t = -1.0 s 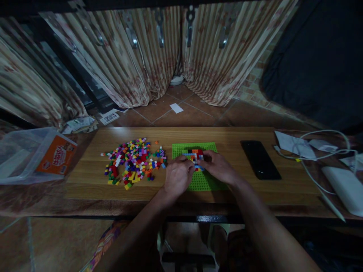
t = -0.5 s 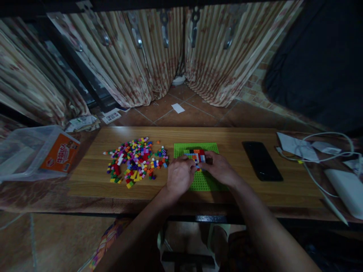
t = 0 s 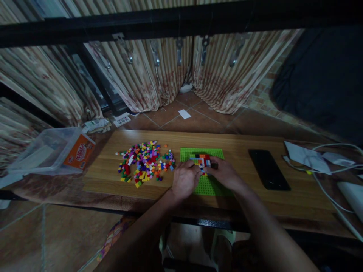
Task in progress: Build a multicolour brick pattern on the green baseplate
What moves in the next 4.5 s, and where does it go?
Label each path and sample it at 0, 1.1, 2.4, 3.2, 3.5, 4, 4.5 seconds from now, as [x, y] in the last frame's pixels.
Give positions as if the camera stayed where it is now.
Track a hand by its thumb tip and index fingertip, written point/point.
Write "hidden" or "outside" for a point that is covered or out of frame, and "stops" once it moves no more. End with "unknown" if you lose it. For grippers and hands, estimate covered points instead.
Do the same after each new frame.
long red brick: hidden hidden hidden [194, 160] [198, 163] [196, 167] [196, 167]
left hand: [201, 172]/[198, 174] [125, 162]/[130, 157] [131, 165]/[126, 165] [192, 160]/[189, 160] [199, 163]/[196, 163] [189, 163]/[190, 167] [191, 166]/[192, 167]
right hand: [204, 168]/[204, 161] [209, 158]/[208, 158] [206, 157]/[205, 157] [201, 161]/[199, 157] [200, 165]/[196, 164] [200, 169]/[198, 169] [199, 169]/[196, 169]

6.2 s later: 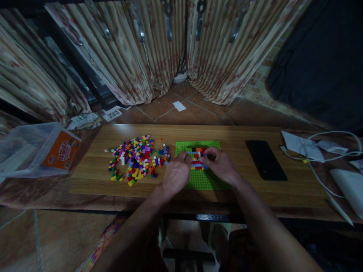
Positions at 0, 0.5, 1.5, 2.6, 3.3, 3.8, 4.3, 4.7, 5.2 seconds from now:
left hand: [187, 163]/[190, 163] [187, 164]/[190, 163] [185, 163]/[188, 161] [187, 161]/[188, 161] [187, 162]/[187, 161] [188, 161]/[188, 162] [192, 166]/[188, 163] [172, 152]/[174, 154] [121, 164]/[117, 162]

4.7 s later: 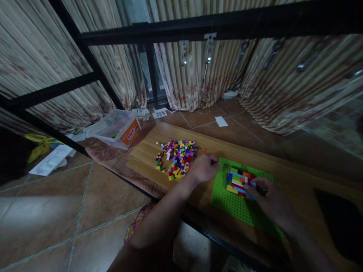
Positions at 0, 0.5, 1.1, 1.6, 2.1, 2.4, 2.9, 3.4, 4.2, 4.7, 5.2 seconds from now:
white brick: hidden hidden [188, 157] [244, 192] [252, 195] [253, 194] [252, 194] [252, 195] stops
left hand: [219, 165]/[218, 167] [168, 157]/[164, 154] [189, 161]/[186, 162] [240, 192]/[243, 194] [247, 196]/[247, 196] [249, 195]/[245, 197] [249, 194]/[244, 195] [247, 194]/[242, 197] [235, 169]/[233, 168] [230, 171]/[230, 168] [181, 164]/[183, 163]
right hand: [245, 185]/[251, 184] [247, 184]/[250, 184] [250, 182]/[250, 182] [254, 183]/[251, 181] [256, 183]/[252, 182] [256, 183]/[252, 182] [254, 191]/[251, 187] [251, 194]/[251, 190] [264, 186]/[260, 193] [251, 187]/[249, 185] [251, 187]/[249, 187]

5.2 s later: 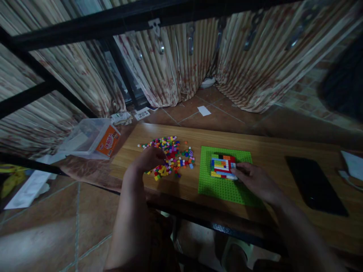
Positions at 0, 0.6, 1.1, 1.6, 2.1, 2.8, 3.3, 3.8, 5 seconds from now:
light blue square brick: hidden hidden hidden hidden hidden [209, 171] [204, 169] [188, 165] [190, 167]
left hand: [164, 162]/[166, 161] [156, 160]/[155, 158] [157, 162]/[157, 160] [167, 154]/[168, 155] [179, 161]/[180, 163] [210, 174]/[210, 171] [203, 171]/[205, 170] [182, 164]/[187, 162] [152, 161]/[153, 160]

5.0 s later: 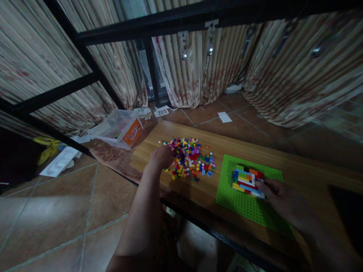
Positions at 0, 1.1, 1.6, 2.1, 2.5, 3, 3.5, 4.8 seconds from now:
small yellow brick: hidden hidden hidden hidden hidden [222, 163] [236, 163] [207, 176]
small pink brick: hidden hidden hidden hidden hidden hidden [236, 161] [220, 167]
left hand: [172, 158]/[172, 158] [201, 171]/[205, 171] [176, 144]/[178, 141] [175, 150]/[177, 147] [177, 149]/[178, 146] [219, 166]/[224, 166] [241, 170]/[236, 169] [225, 164]/[224, 163]
right hand: [257, 182]/[258, 187] [257, 181]/[257, 185] [257, 182]/[257, 186] [257, 181]/[257, 186] [257, 181]/[256, 185] [235, 167]/[232, 164] [242, 165]/[236, 169] [231, 176]/[225, 173]

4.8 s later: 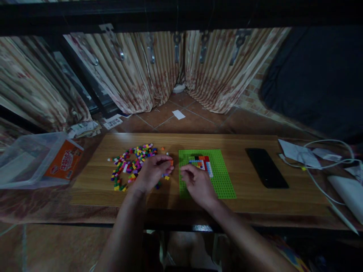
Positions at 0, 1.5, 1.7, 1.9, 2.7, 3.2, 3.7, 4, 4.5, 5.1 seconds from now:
small pink brick: [172, 168] [191, 183] [192, 185] hidden hidden hidden hidden hidden hidden hidden
left hand: [175, 164]/[175, 162] [193, 174]/[191, 175] [193, 174]/[191, 176] [193, 174]/[191, 177] [208, 176]/[204, 187] [202, 173]/[198, 183] [190, 170]/[178, 184] [185, 169]/[175, 182] [166, 164]/[167, 179] [154, 161]/[152, 178]
right hand: [184, 172]/[179, 171] [206, 171]/[209, 171] [206, 171]/[208, 171] [207, 171]/[209, 171] [180, 184]/[174, 180] [136, 174]/[134, 175] [124, 175]/[125, 170] [126, 174]/[129, 166] [129, 170]/[134, 168] [128, 180]/[127, 176]

